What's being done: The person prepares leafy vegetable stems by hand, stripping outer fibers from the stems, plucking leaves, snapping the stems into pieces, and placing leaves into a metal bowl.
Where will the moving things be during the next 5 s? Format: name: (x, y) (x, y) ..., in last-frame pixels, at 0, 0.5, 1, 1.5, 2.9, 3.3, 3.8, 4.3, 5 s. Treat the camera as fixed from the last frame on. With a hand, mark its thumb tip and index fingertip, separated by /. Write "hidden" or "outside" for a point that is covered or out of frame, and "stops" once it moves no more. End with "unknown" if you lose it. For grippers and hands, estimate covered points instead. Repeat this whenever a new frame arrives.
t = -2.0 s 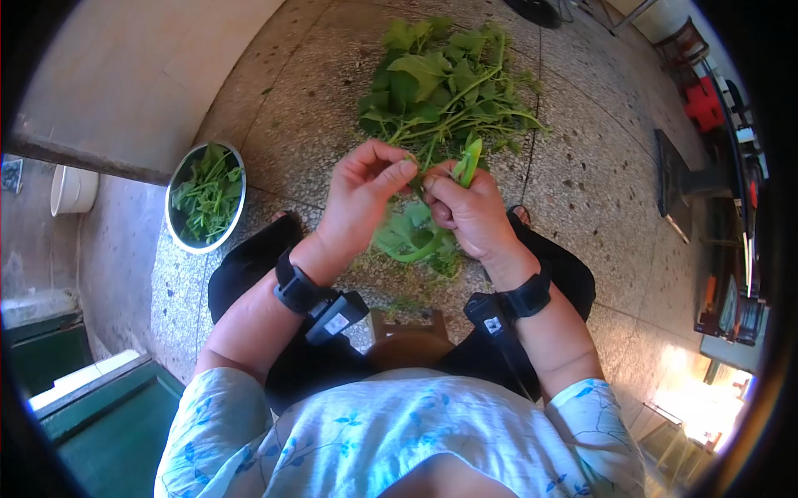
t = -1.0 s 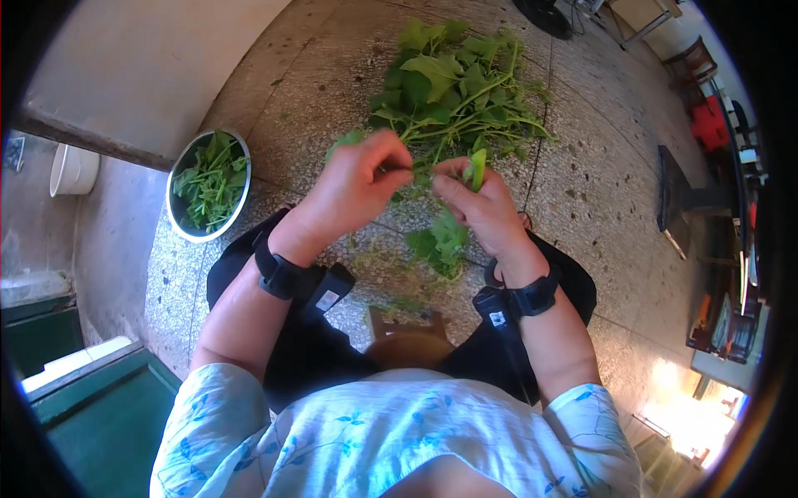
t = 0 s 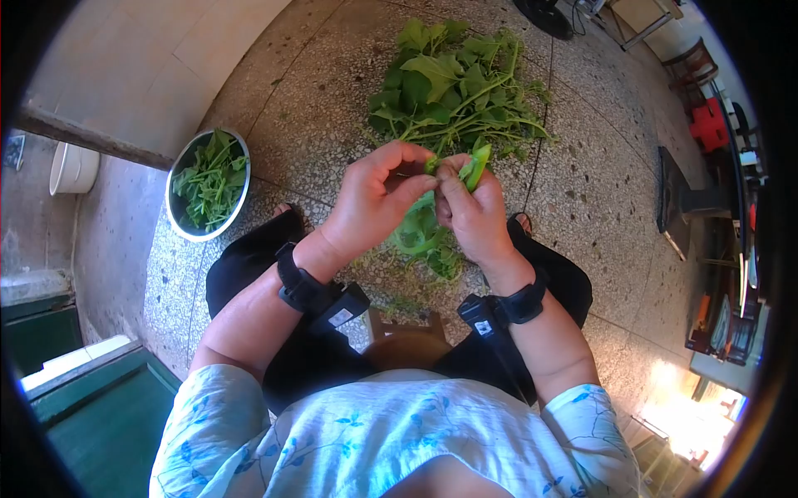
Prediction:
thick green vine shoot with small leaves: (473, 176) (474, 184) (473, 192) (464, 201) (461, 177) (482, 175) (437, 192) (485, 153) (419, 183)
large green leaf: (418, 224) (411, 187) (390, 171) (384, 166) (413, 223) (412, 197) (414, 218) (430, 190) (394, 230)
left hand: (430, 181)/(428, 169) (320, 104)/(331, 106) (275, 90)/(287, 88) (266, 88)/(282, 82) (411, 193)/(414, 176) (356, 123)/(362, 116) (351, 110)/(352, 94) (371, 201)/(373, 192) (345, 168)/(347, 168)
right hand: (442, 169)/(440, 181) (447, 179)/(450, 184) (454, 189)/(453, 189) (452, 199)/(458, 200) (430, 177)/(433, 188) (460, 175)/(464, 174) (414, 203)/(412, 187) (450, 151)/(442, 154) (390, 191)/(393, 187)

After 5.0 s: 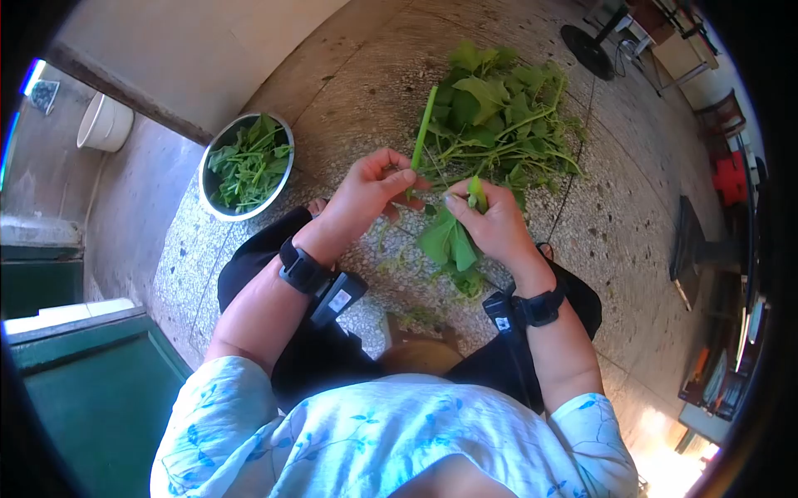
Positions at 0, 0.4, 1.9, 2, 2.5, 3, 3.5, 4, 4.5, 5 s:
thick green vine shoot with small leaves: (478, 199) (466, 207) (498, 203) (494, 207) (493, 206) (495, 200) (530, 213) (501, 207) (508, 189) (510, 191)
large green leaf: (448, 239) (428, 251) (474, 209) (476, 207) (480, 196) (468, 183) (443, 169) (476, 177) (520, 171) (507, 182)
peeled green leaf stalk: (424, 129) (377, 123) hidden hidden hidden hidden hidden hidden hidden hidden
left hand: (411, 173)/(411, 173) (377, 157)/(379, 158) (447, 222)/(454, 213) (448, 222)/(455, 217) (452, 210)/(444, 197) (422, 181)/(420, 166) (392, 162)/(388, 146) (430, 165)/(426, 154) (470, 178)/(470, 171) (474, 190)/(481, 186)
right hand: (450, 202)/(452, 198) (442, 211)/(441, 207) (469, 204)/(472, 213) (467, 209)/(469, 217) (468, 200)/(468, 210) (470, 193)/(470, 204) (524, 182)/(521, 187) (478, 196)/(482, 191) (483, 181)/(482, 187) (484, 194)/(482, 199)

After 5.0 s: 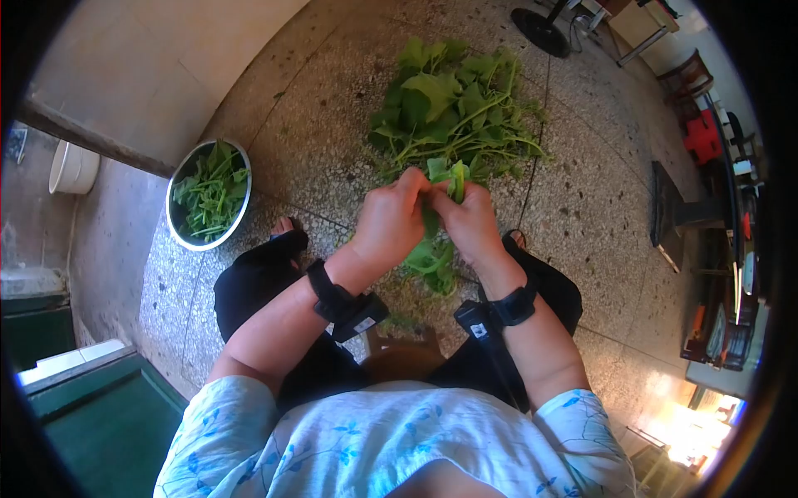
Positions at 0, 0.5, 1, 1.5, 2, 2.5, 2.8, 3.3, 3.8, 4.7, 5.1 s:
thick green vine shoot with small leaves: (458, 188) (464, 189) (462, 191) (474, 191) (477, 198) (467, 213) (452, 217) (410, 190) (404, 182) (247, 150) (374, 175)
large green leaf: (436, 184) (437, 181) (440, 180) (399, 166) (370, 180) (331, 184) (196, 176) (210, 172) hidden hidden hidden
left hand: (418, 193)/(424, 188) (421, 194)/(423, 191) (417, 186)/(413, 182) (349, 158)/(347, 150) (316, 156)/(315, 148) (296, 174)/(288, 171) (212, 188)/(206, 187) (427, 204)/(423, 191) (371, 170)/(396, 148) (211, 124)/(207, 104) (318, 124)/(317, 101)
right hand: (431, 195)/(429, 200) (436, 192)/(437, 198) (436, 193)/(436, 198) (450, 194)/(450, 197) (454, 205)/(449, 204) (455, 178)/(450, 183) (430, 195)/(430, 191) (406, 217)/(400, 186) (431, 201)/(430, 200) (435, 242)/(430, 232) (392, 220)/(395, 208)

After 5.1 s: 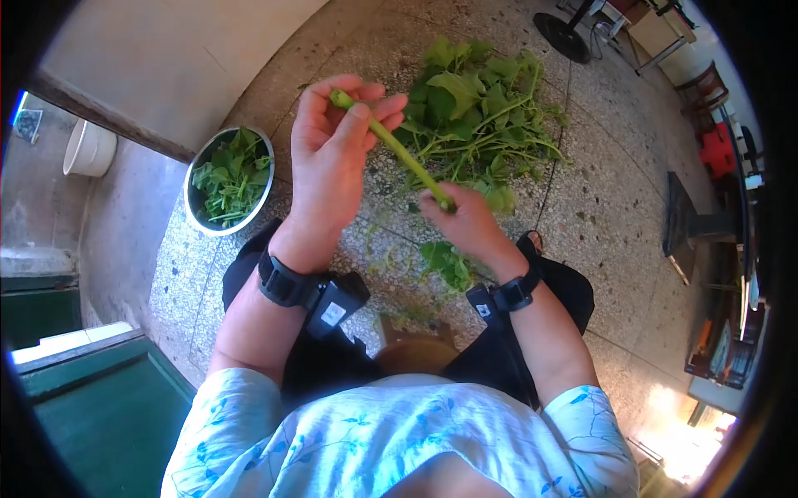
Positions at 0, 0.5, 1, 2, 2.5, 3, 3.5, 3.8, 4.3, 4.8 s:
thick green vine shoot with small leaves: (409, 162) (530, 191) (544, 189) (570, 179) (572, 181) (596, 193) (639, 219) (656, 230) (608, 198) (575, 161)
left hand: (364, 106)/(362, 84) (474, 233)/(477, 229) (487, 236)/(481, 229) (476, 218)/(469, 215) (452, 192)/(452, 188) (404, 169)/(403, 168) (356, 219)/(347, 218) (333, 227)/(330, 222) (506, 199)/(505, 192) (473, 217)/(476, 214)
right hand: (421, 210)/(424, 198) (559, 145)/(544, 158) (573, 147)/(562, 157) (588, 147)/(571, 167) (583, 151)/(569, 173) (624, 163)/(607, 177) (669, 197)/(658, 209) (690, 216)/(678, 222) (629, 166)/(613, 186) (566, 142)/(559, 159)

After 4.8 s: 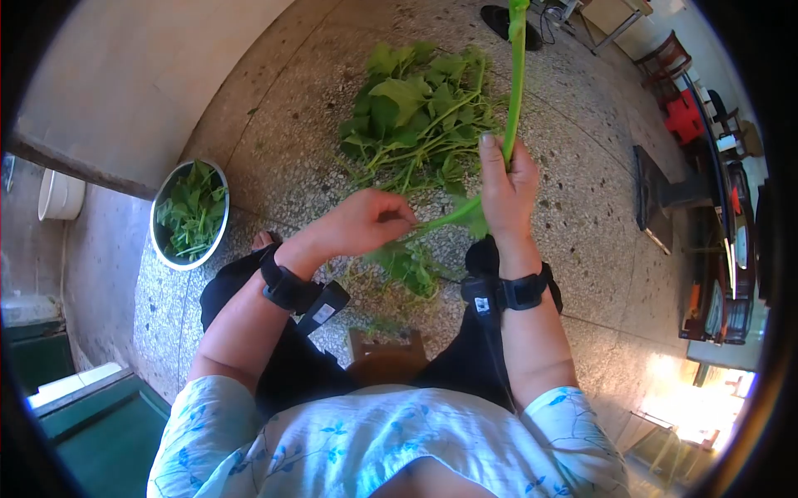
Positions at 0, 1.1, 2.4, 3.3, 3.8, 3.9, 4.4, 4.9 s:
thick green vine shoot with small leaves: (507, 156) (488, 191) (417, 211) (465, 199) (481, 197) (454, 198) (434, 210) (433, 208)
thin green stem piece: hidden hidden (384, 218) (315, 154) (355, 184) (363, 190) (403, 221) (404, 223)
left hand: (406, 229)/(411, 225) (430, 281)/(433, 279) (373, 223)/(374, 218) (265, 138)/(271, 139) (315, 166)/(315, 162) (358, 196)/(360, 192) (381, 226)/(391, 219) (397, 232)/(395, 227)
right hand: (491, 138)/(488, 157) (515, 131)/(490, 172) (393, 224)/(393, 222) (446, 208)/(445, 206) (463, 207)/(462, 206) (442, 213)/(437, 211) (413, 223)/(410, 223) (412, 224)/(411, 225)

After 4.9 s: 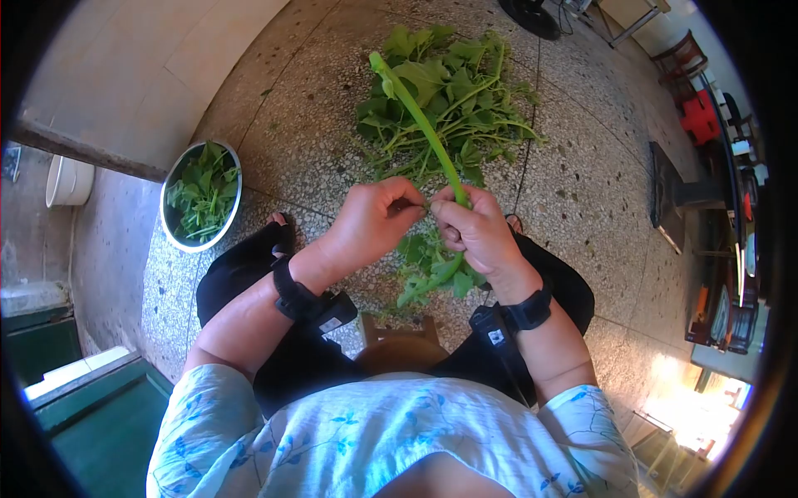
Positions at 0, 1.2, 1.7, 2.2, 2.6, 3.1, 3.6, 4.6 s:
thick green vine shoot with small leaves: (458, 190) (429, 192) (426, 186) (468, 170) (448, 182) (435, 195) (393, 185) (395, 190)
thin green stem piece: (428, 205) (399, 183) (344, 162) (256, 146) (207, 185) hidden hidden hidden
left hand: (419, 214)/(418, 209) (391, 171)/(394, 171) (291, 132)/(296, 134) (236, 146)/(241, 146) (210, 193)/(202, 177) (355, 204)/(356, 193) (337, 135)/(342, 143) (339, 117)/(362, 120)
right hand: (436, 206)/(435, 207) (409, 207)/(398, 199) (411, 204)/(404, 205) (440, 182)/(436, 183) (443, 197)/(442, 185) (421, 202)/(430, 188) (408, 205)/(409, 208) (410, 209)/(401, 215)

